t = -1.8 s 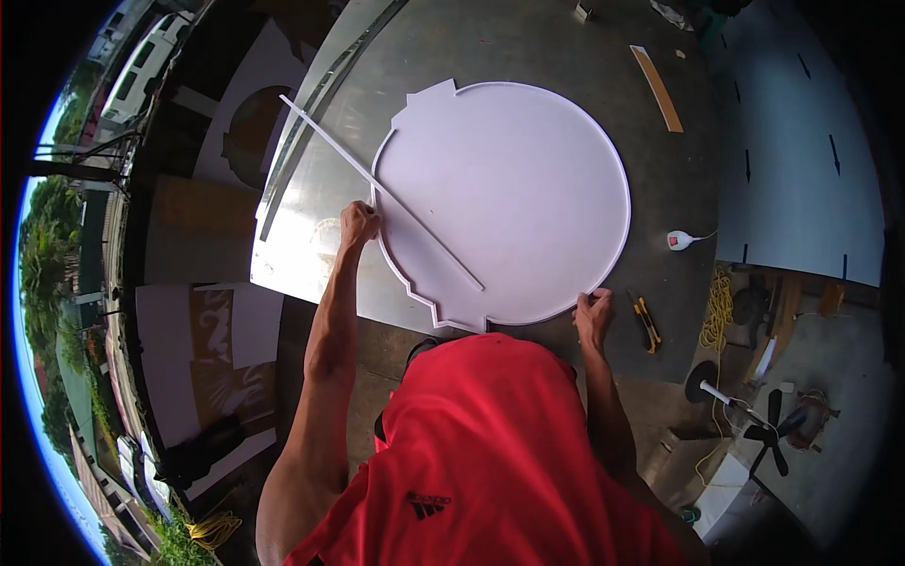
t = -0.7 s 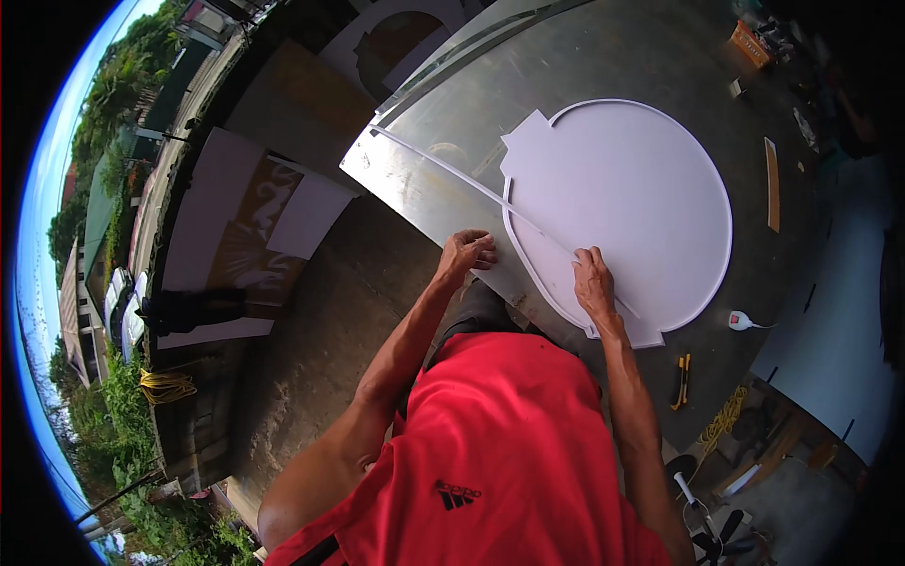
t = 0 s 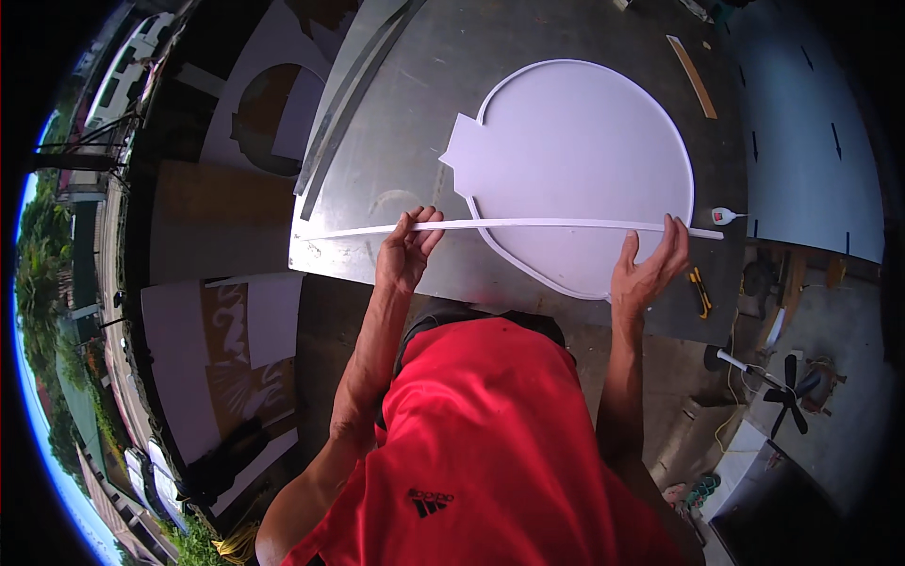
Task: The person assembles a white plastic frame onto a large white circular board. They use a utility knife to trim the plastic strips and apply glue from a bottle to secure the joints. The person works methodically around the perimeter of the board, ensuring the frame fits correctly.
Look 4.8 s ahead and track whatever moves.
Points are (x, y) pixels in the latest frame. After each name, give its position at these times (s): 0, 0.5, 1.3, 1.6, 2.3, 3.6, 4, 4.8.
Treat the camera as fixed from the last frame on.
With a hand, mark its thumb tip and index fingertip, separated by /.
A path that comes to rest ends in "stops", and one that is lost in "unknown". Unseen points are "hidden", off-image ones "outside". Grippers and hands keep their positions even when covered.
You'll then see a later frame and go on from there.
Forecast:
long thin white plastic strip: (516, 222) (589, 269) (743, 415) (728, 381) (631, 306) (592, 284) (602, 251) (584, 228)
left hand: (401, 212)/(421, 209) (463, 233)/(485, 233) (564, 226)/(560, 224) (574, 248)/(567, 246) (473, 233)/(480, 219) (466, 228)/(448, 212) (481, 230)/(449, 209) (469, 200)/(444, 201)
right hand: (637, 235)/(665, 215) (669, 260)/(671, 236) (771, 388)/(762, 375) (710, 352)/(698, 349) (619, 289)/(636, 285) (571, 274)/(575, 266) (561, 236)/(564, 230) (553, 228)/(547, 212)

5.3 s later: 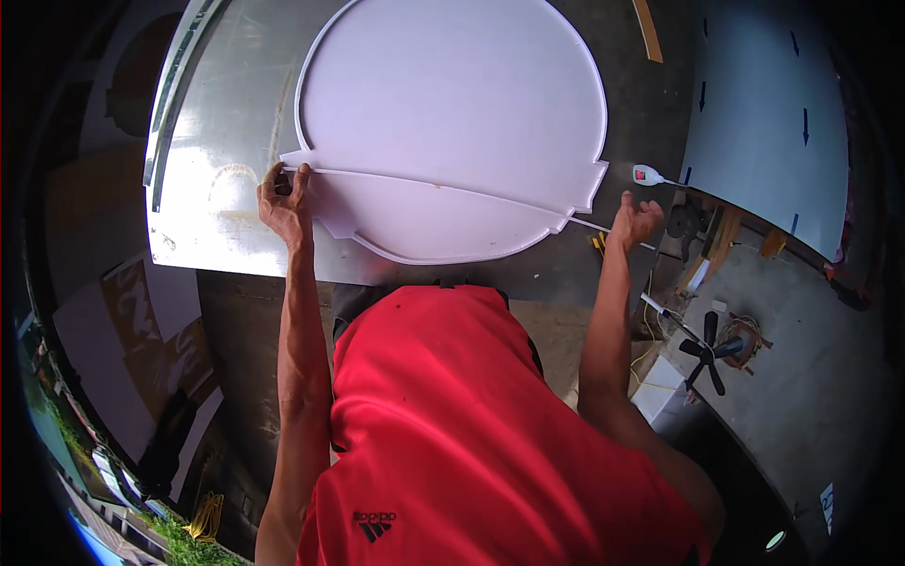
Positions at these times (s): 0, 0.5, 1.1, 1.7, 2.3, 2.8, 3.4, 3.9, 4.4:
long thin white plastic strip: (467, 191) (449, 184) (450, 179) (439, 185) (263, 259) (141, 338) (183, 228) (189, 189) (190, 187)
left hand: (306, 163)/(284, 165) (296, 172)/(282, 164) (297, 167)/(287, 153) (279, 163)/(280, 152) unknown
right hand: (624, 190)/(649, 198) (638, 158)/(648, 160) (644, 155)/(652, 159) (462, 197)/(454, 185) (231, 210)/(230, 181) (409, 176)/(407, 169) (358, 149)/(354, 138) (330, 148)/(326, 138) (331, 145)/(326, 144)

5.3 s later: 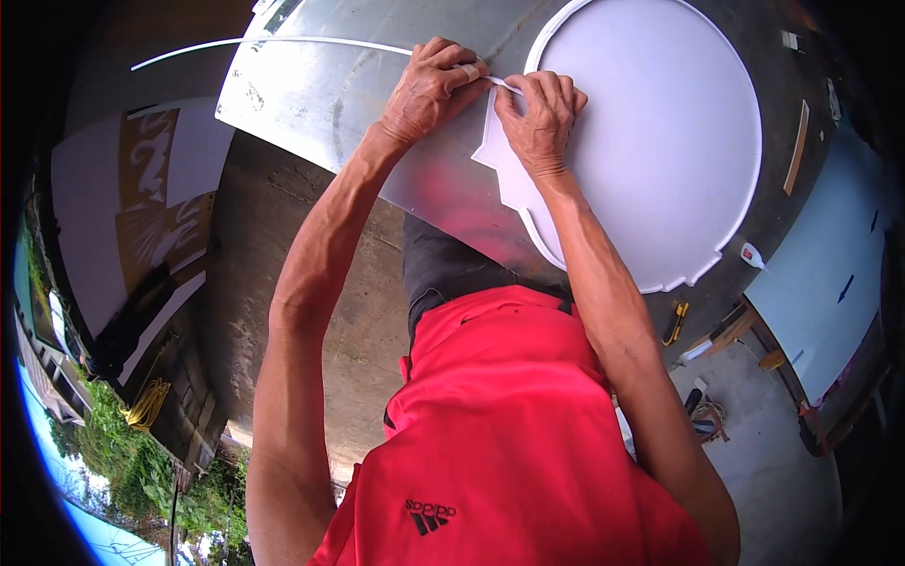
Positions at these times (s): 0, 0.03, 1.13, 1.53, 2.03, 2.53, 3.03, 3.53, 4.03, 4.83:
long thin white plastic strip: (325, 40) (326, 40) (331, 44) (326, 90) (464, 108) (426, 263) (460, 267) (490, 119) (492, 134) (488, 130)
left hand: (483, 87)/(486, 70) (482, 87)/(486, 70) (484, 89)/(487, 72) (471, 87)/(473, 71) (467, 116)/(463, 103) (481, 126)/(478, 113) (497, 126)/(491, 116) (496, 139)/(487, 134) (491, 158)/(480, 151) (489, 160)/(479, 148)
right hand: (504, 88)/(511, 85) (504, 88)/(511, 85) (505, 88)/(511, 87) (506, 88)/(511, 88) (506, 87)/(510, 87) (507, 89)/(509, 86) (508, 87)/(509, 85) (507, 88)/(508, 85) (509, 88)/(510, 83) (550, 113)/(554, 98)

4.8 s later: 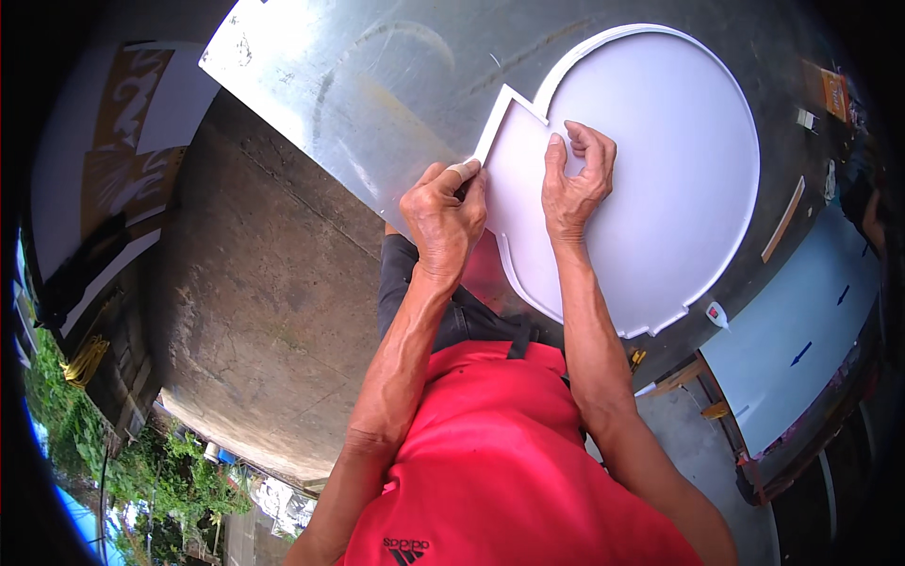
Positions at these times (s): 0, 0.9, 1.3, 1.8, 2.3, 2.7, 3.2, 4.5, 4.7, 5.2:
long thin white plastic strip: (485, 141) (481, 141) (483, 139) (483, 141) (483, 138) (481, 138) (422, 291) (481, 138) stops
yellow and black utility knife: (636, 359) (636, 359) (636, 359) (636, 359) (636, 359) (636, 359) (636, 359) (534, 189) (533, 185) (528, 181)
right hand: (554, 139)/(564, 124) (540, 129)/(546, 124) (539, 130)/(548, 127) (539, 129)/(547, 124) (545, 128)/(549, 121) (548, 119)/(545, 123) (632, 297)/(640, 292) (519, 174)/(543, 172) (517, 172)/(541, 171) (511, 172)/(537, 172)

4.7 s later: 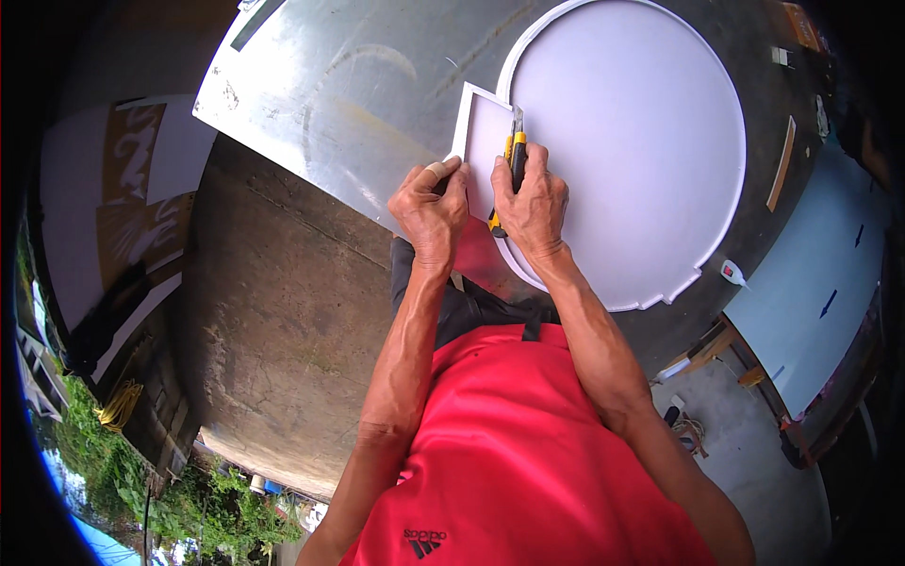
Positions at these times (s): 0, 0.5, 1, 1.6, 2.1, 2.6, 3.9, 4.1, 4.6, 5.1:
left hand: (462, 167)/(451, 158) (460, 169)/(450, 159) (458, 173)/(450, 161) (460, 171)/(450, 161) (461, 171)/(451, 160) (459, 170)/(451, 161) (461, 169)/(453, 160) (462, 168)/(453, 159) (461, 169)/(452, 160) (473, 140)/(446, 102)

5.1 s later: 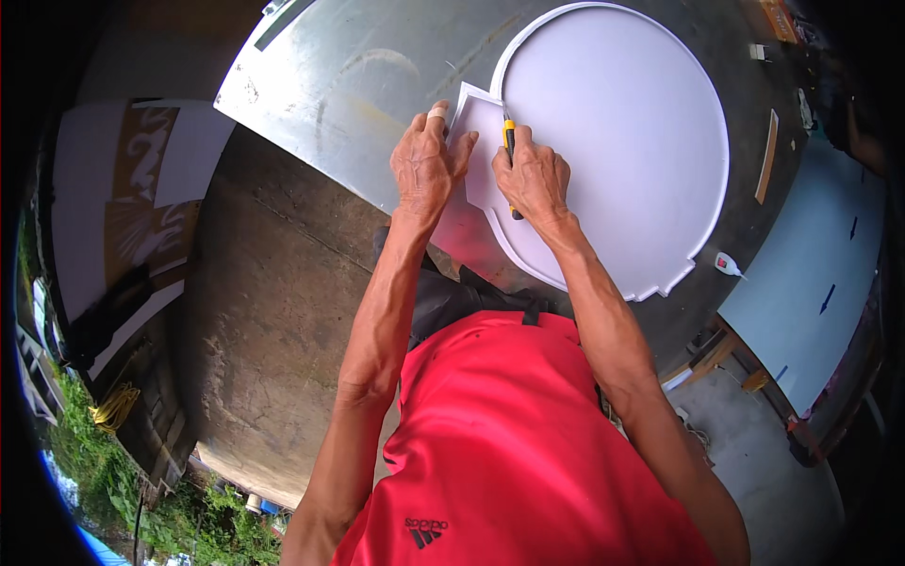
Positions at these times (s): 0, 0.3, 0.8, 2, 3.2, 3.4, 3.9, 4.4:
long thin white plastic strip: (455, 120) (455, 102) (385, 141) (394, 141) (395, 143) (412, 143) (467, 105) (357, 219)
yellow and black utility knife: (511, 158) (487, 164) (420, 191) (416, 179) (522, 204) (598, 203) (633, 220) (633, 220)
left hand: (470, 137)/(445, 103) (452, 117)/(442, 86) (375, 149)/(366, 131) (384, 148)/(388, 134) (382, 148)/(385, 137) (407, 142)/(406, 131) (475, 111)/(471, 101) (463, 123)/(451, 114)
right hand: (504, 150)/(518, 147) (482, 158)/(498, 153) (421, 187)/(435, 179) (416, 190)/(436, 183) (522, 203)/(538, 186) (596, 204)/(613, 190) (504, 139)/(511, 116) (498, 114)/(506, 111)

